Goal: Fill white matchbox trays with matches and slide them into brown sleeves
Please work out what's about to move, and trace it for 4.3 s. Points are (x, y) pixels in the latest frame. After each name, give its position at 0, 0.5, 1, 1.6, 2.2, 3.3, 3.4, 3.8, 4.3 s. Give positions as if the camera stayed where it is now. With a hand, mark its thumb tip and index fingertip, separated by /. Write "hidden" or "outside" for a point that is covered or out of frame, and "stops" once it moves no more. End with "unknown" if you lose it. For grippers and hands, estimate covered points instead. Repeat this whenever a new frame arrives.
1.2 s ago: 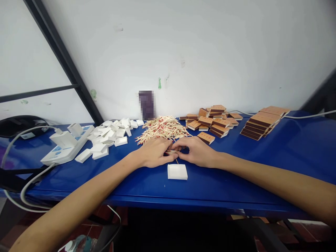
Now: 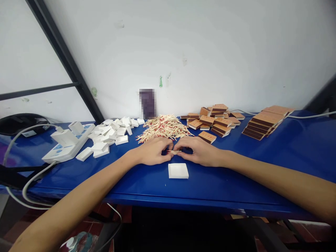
white matchbox tray: (178, 171) (178, 171) (178, 171) (178, 171) (179, 171) (179, 169) (179, 165) (181, 160) (182, 166)
small bunch of red-tipped matches: (174, 152) (175, 151) (175, 152) (181, 167) (178, 170) (178, 169) (179, 166) (181, 161) (182, 168)
left hand: (173, 155)/(168, 153) (171, 154)/(168, 154) (170, 154)/(167, 155) (176, 172)/(170, 170) (173, 180)/(169, 167) (174, 178)/(168, 165) (175, 176)/(168, 163) (170, 147)/(168, 142) (158, 135)/(158, 136)
right hand: (177, 154)/(175, 155) (177, 153)/(175, 154) (177, 153)/(175, 154) (188, 168)/(185, 172) (180, 170)/(178, 174) (182, 171)/(185, 173) (182, 171)/(181, 168) (184, 164)/(177, 154) (184, 171)/(176, 160)

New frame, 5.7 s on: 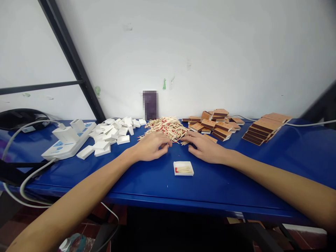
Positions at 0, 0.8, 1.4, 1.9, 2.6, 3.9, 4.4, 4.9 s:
left hand: (167, 146)/(170, 149) (168, 148)/(171, 150) (171, 150)/(173, 153) (170, 151)/(172, 154) (173, 154)/(175, 152) (168, 149)/(171, 150) (168, 153)/(173, 154) (169, 156)/(173, 153)
right hand: (188, 146)/(179, 142) (188, 153)/(182, 155) (188, 151)/(181, 150) (188, 153)/(181, 155) (186, 152)/(181, 159) (183, 155)/(184, 157) (183, 157)/(182, 159) (183, 157)/(181, 159)

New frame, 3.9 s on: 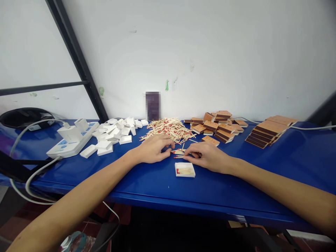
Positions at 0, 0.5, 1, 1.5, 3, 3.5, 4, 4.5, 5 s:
white matchbox tray: (185, 170) (185, 170) (185, 170) (185, 178) stops
small bunch of red-tipped matches: (184, 172) (184, 172) (184, 172) (184, 180) stops
left hand: (169, 150)/(173, 151) (170, 153)/(175, 155) (171, 157)/(175, 154) (170, 158)/(174, 155) (170, 158)/(175, 157) (173, 155)/(174, 156) (170, 154)/(173, 154) (167, 154)/(171, 153) (168, 154)/(174, 151)
right hand: (185, 156)/(186, 158) (185, 158)/(184, 160) (185, 158)/(183, 160) (188, 177)/(186, 171) (184, 157)/(183, 159) (184, 158)/(185, 160) (184, 156)/(178, 154) (185, 155)/(182, 158) (186, 154)/(180, 153)

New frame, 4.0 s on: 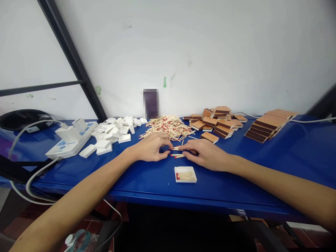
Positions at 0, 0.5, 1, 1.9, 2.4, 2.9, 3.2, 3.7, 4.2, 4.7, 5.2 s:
left hand: (169, 152)/(172, 151) (167, 152)/(171, 150) (167, 152)/(173, 148) (167, 153)/(173, 152) (171, 157)/(174, 152) (171, 155)/(174, 154) (169, 154)/(174, 153) (170, 155)/(174, 152) (169, 151)/(175, 152) (177, 157)/(174, 153) (175, 156)/(172, 155)
right hand: (184, 153)/(177, 151) (184, 152)/(181, 155) (185, 151)/(179, 150) (185, 150)/(185, 152) (189, 156)/(183, 151) (187, 151)/(183, 151) (188, 150)/(184, 151) (187, 150)/(183, 151) (187, 151)/(181, 151) (181, 155)/(182, 155) (181, 155)/(183, 157)

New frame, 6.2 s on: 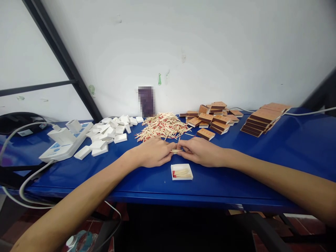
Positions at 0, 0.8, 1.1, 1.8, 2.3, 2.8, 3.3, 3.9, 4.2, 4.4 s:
white matchbox tray: (182, 172) (182, 172) (182, 172) (182, 172) (180, 160) (179, 160) (180, 161) (179, 162) (178, 164) (177, 167)
small bunch of red-tipped matches: (176, 150) (181, 154) (181, 168) (181, 172) (180, 160) (180, 161) (179, 161) (179, 162) (178, 164) (177, 167)
left hand: (173, 154)/(169, 154) (170, 157)/(168, 157) (168, 150)/(165, 152) (171, 152)/(168, 155) (173, 155)/(170, 158) (179, 161)/(171, 158) (174, 153)/(169, 155) (169, 146)/(167, 149) (164, 143)/(163, 146) (162, 143)/(164, 145)
right hand: (176, 153)/(183, 155) (186, 159)/(193, 160) (187, 172)/(190, 172) (189, 178)/(189, 168) (185, 168)/(186, 153) (183, 167)/(188, 163) (183, 167)/(183, 158) (184, 164)/(182, 156) (183, 171)/(178, 161) (182, 162)/(180, 155)

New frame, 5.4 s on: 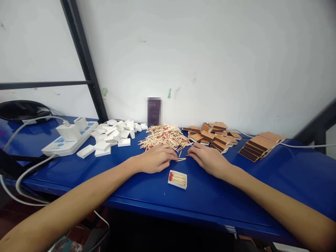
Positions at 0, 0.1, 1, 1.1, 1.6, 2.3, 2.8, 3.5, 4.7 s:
left hand: (170, 161)/(180, 163) (170, 161)/(180, 163) (173, 162)/(182, 158) (172, 160)/(182, 157) (161, 143)/(163, 146) (152, 152)/(144, 153) (150, 155)/(150, 156) (173, 159)/(173, 159) (149, 143)/(149, 144)
right hand: (190, 153)/(189, 155) (190, 153)/(189, 155) (184, 162)/(184, 163) (184, 161)/(184, 163) (186, 161)/(184, 163) (185, 161)/(182, 164) (184, 161)/(180, 157) (180, 163)/(176, 164) (182, 164)/(175, 165)

